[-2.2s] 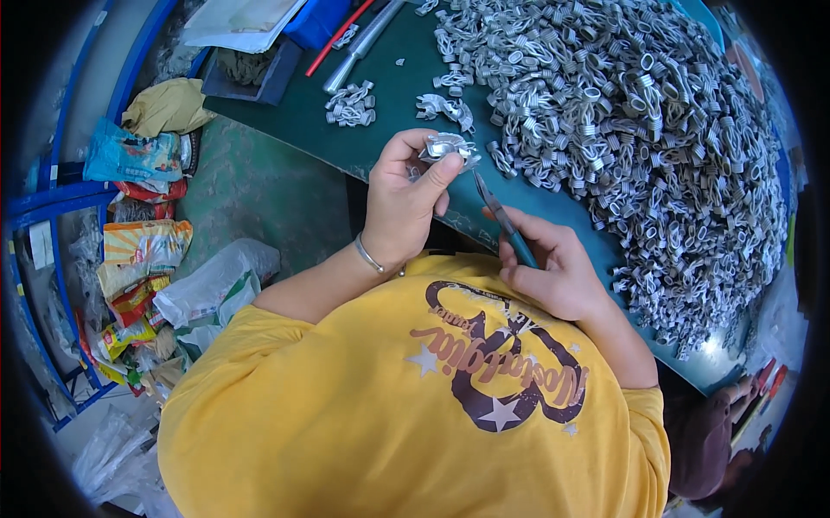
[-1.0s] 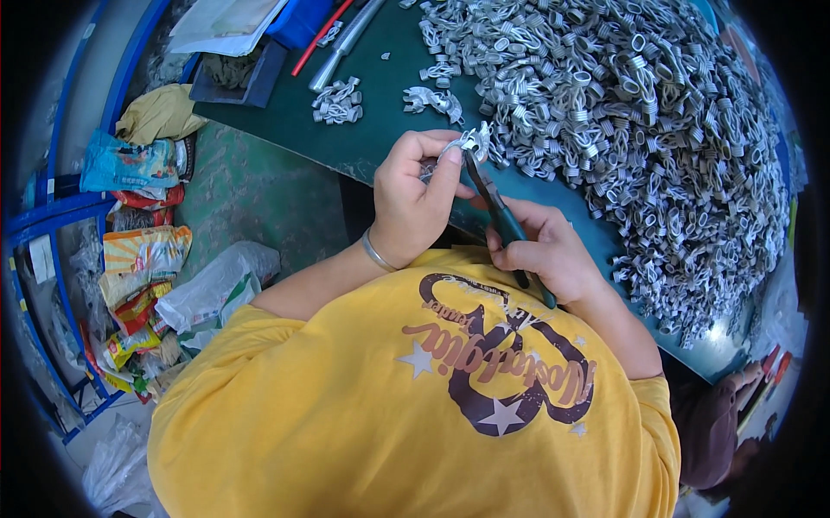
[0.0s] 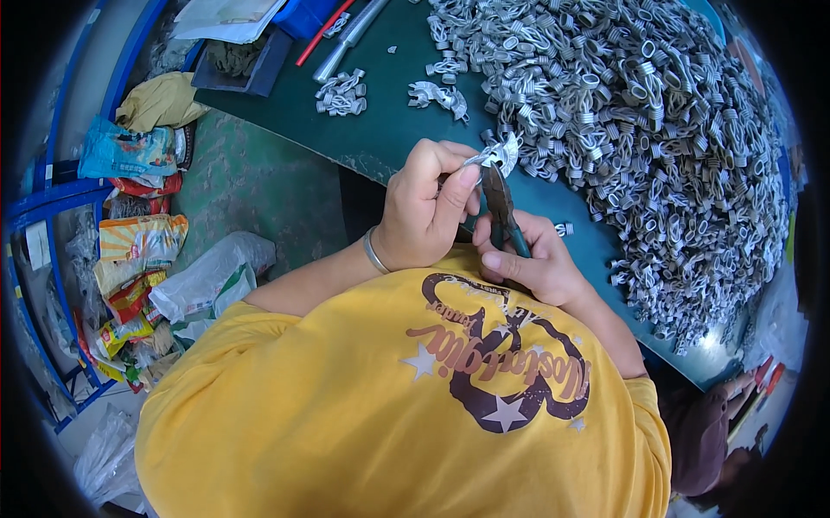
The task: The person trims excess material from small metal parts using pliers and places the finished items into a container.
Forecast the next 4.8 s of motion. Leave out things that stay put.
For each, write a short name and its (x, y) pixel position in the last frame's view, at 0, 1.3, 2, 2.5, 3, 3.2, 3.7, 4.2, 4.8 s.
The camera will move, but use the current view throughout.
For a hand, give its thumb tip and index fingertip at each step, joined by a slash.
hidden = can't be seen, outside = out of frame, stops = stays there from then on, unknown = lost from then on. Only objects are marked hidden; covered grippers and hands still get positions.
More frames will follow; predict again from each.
green-handled pliers: (502, 215) (604, 183) (560, 197) (521, 187) (511, 198) (512, 206) (516, 204) (535, 196) (534, 197)
silver cast metal part: (494, 158) (450, 134) (407, 93) (433, 135) (440, 158) (445, 174) (438, 167) (445, 184) (438, 180)
silver cast metal part: (438, 98) (450, 98) (442, 100) (480, 105) (487, 121) (488, 131) (489, 159) (478, 157) (467, 171)
left hand: (472, 170)/(463, 170) (458, 144)/(448, 116) (420, 106)/(416, 79) (469, 136)/(462, 128) (473, 156)/(458, 148) (475, 167)/(459, 156) (475, 168)/(470, 174) (470, 178)/(457, 176) (470, 190)/(459, 190)
right hand: (483, 257)/(481, 245) (555, 208)/(571, 177) (529, 237)/(540, 202) (504, 230)/(494, 185) (507, 246)/(483, 197) (518, 260)/(478, 215) (520, 241)/(517, 186) (567, 223)/(560, 143) (571, 207)/(551, 153)

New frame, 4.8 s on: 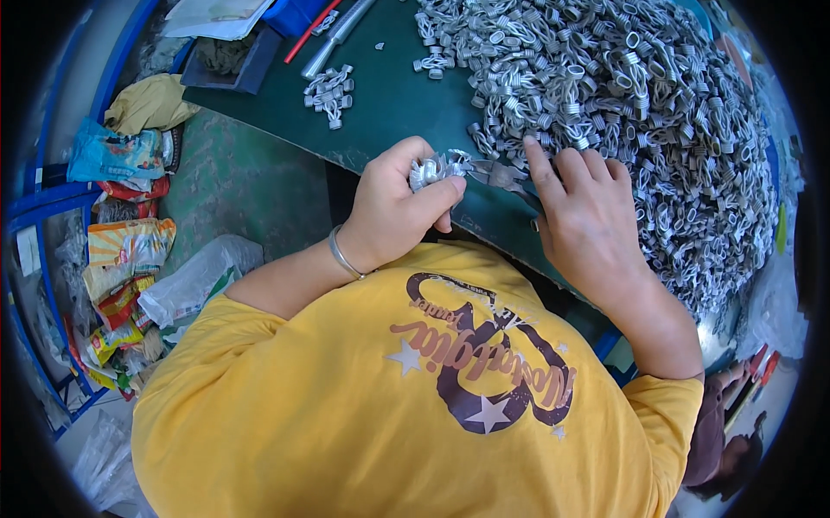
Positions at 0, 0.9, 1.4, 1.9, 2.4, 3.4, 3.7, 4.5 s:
green-handled pliers: (521, 189) (501, 195) (508, 162) (535, 105) (778, 293) (764, 303) (764, 296) (769, 305)
silver cast metal part: (425, 174) (413, 159) (416, 195) (440, 159) hidden hidden hidden hidden
silver cast metal part: (454, 163) (442, 173) (457, 174) (481, 140) hidden hidden hidden hidden
left hand: (457, 182)/(446, 183) (446, 159)/(437, 166) (443, 155)/(451, 166) (439, 86)/(497, 102) unknown
right hand: (558, 198)/(537, 145) (523, 222)/(511, 180) (489, 189)/(498, 149) (521, 145)/(540, 100) (783, 274)/(793, 270) (778, 309)/(787, 290) (779, 305)/(785, 288) (783, 313)/(791, 296)

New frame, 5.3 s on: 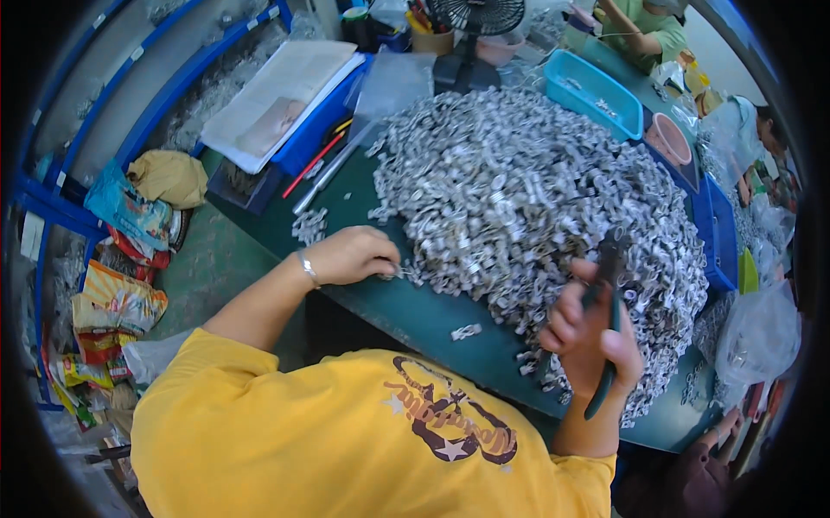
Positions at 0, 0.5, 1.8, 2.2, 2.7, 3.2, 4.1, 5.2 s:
green-handled pliers: (604, 291) (494, 319) (446, 332) (445, 334) (467, 319) (445, 338) (439, 331) (443, 321)
fan-shaped silver metal part: (388, 273) (375, 264) (407, 281) (410, 294) (396, 288) (402, 274) (416, 279) (406, 273)
curved silver metal part: (410, 273) (399, 260) stops
left hand: (394, 270)/(395, 263) (372, 290)/(375, 252) (394, 278)/(405, 276) (398, 288)/(405, 285) (396, 277)/(409, 273) (389, 266)/(397, 263) (401, 293)/(399, 285) (416, 306)/(409, 251)
right hand: (616, 336)/(583, 267) (478, 345)/(481, 288) (446, 354)/(442, 312) (448, 355)/(440, 313) (467, 323)/(446, 302) (445, 362)/(434, 313) (443, 365)/(420, 322) (454, 351)/(449, 299)

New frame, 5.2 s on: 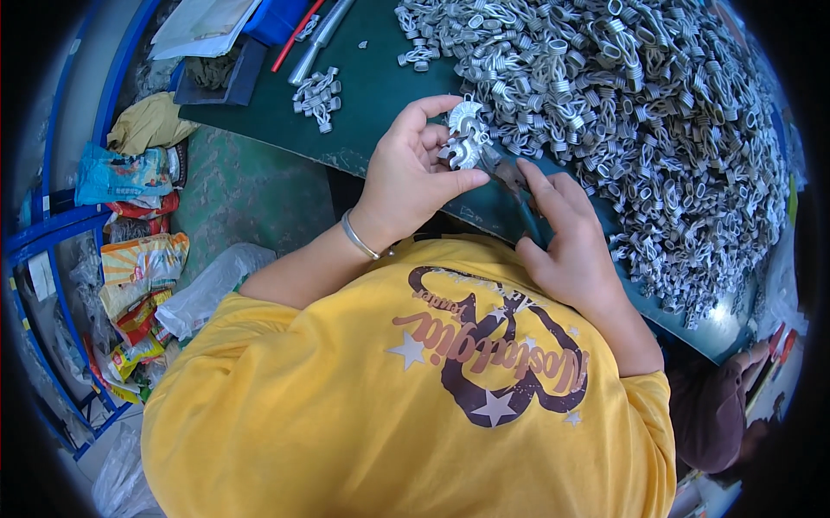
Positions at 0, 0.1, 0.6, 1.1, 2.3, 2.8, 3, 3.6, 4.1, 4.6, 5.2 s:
green-handled pliers: (521, 197) (522, 195) (518, 184) (516, 186) (529, 196) (529, 154) (540, 149) (787, 267) (764, 302) (759, 288) hidden
fan-shaped silver metal part: (464, 135) (467, 136) (465, 141) (460, 147) (473, 150) (478, 140) (480, 143) (692, 26) hidden hidden hidden
left hand: (486, 179)/(462, 104) (486, 182)/(467, 108) (478, 172)/(462, 117) (473, 179)/(470, 126) (460, 171)/(460, 130) (480, 165)/(485, 137) (469, 143)/(481, 111) outside unknown
right hand: (538, 236)/(528, 166) (535, 234)/(531, 163) (530, 225)/(533, 154) (543, 229)/(527, 158) (564, 219)/(547, 172) (489, 177)/(514, 137) (498, 168)/(523, 132) unknown

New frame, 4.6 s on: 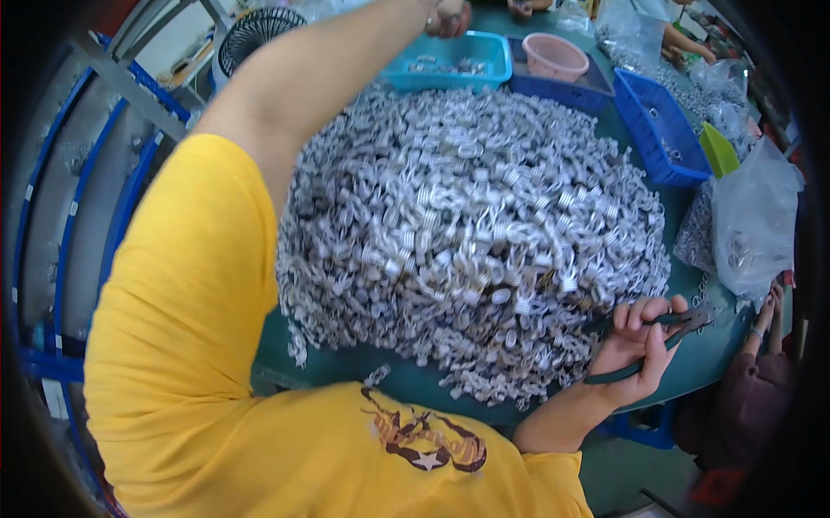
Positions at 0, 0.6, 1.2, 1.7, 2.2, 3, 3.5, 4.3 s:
green-handled pliers: (655, 337) (429, 232) (237, 178) (244, 57) (273, 59) hidden hidden hidden
left hand: outside/(459, 1) (387, 433)/(320, 246) (245, 275)/(217, 229) (324, 257)/(300, 227) (320, 259)/(294, 225) (319, 261)/(298, 235) (342, 263)/(329, 243) (330, 272)/(321, 254)
right hand: (658, 331)/(680, 291) (415, 239)/(409, 175) (222, 204)/(254, 158) (239, 55)/(244, 42) (273, 53)/(274, 52) (250, 240)/(242, 231) (442, 150)/(437, 132) (518, 6)/(523, 4)

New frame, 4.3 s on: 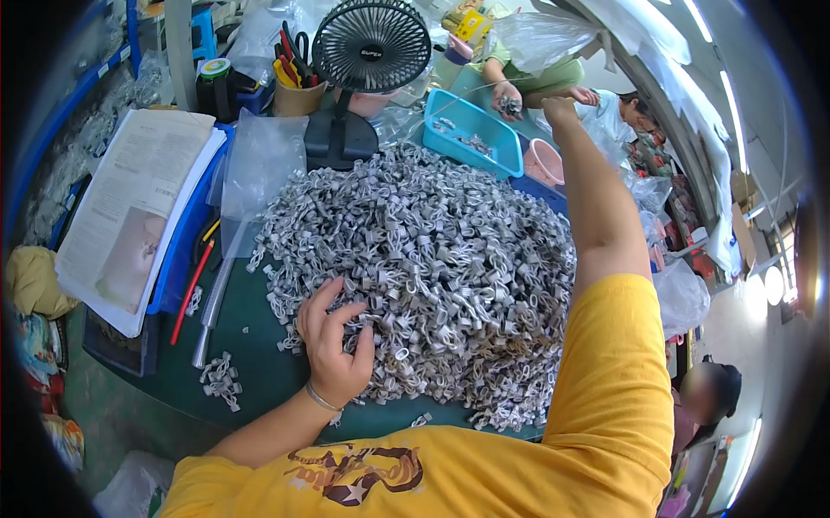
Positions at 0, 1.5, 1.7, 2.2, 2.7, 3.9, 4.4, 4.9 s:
handful of shiny metal parts: (510, 106) (385, 371) (381, 391) (382, 398) (396, 396) (481, 389) (671, 296) (645, 306)
left hand: (364, 330)/(358, 310) (372, 345)/(435, 359) (373, 378)/(415, 390) (395, 403)/(418, 391) (397, 401)/(419, 396) (512, 419)/(540, 405) (409, 397)/(421, 391) (414, 399)/(422, 396)
right hand: (544, 116)/(545, 113) (397, 426)/(406, 392) (407, 428)/(412, 397) (460, 410)/(465, 385) (454, 417)/(456, 405) (551, 374)/(536, 374) (694, 296)/(686, 293) (652, 313)/(653, 310)

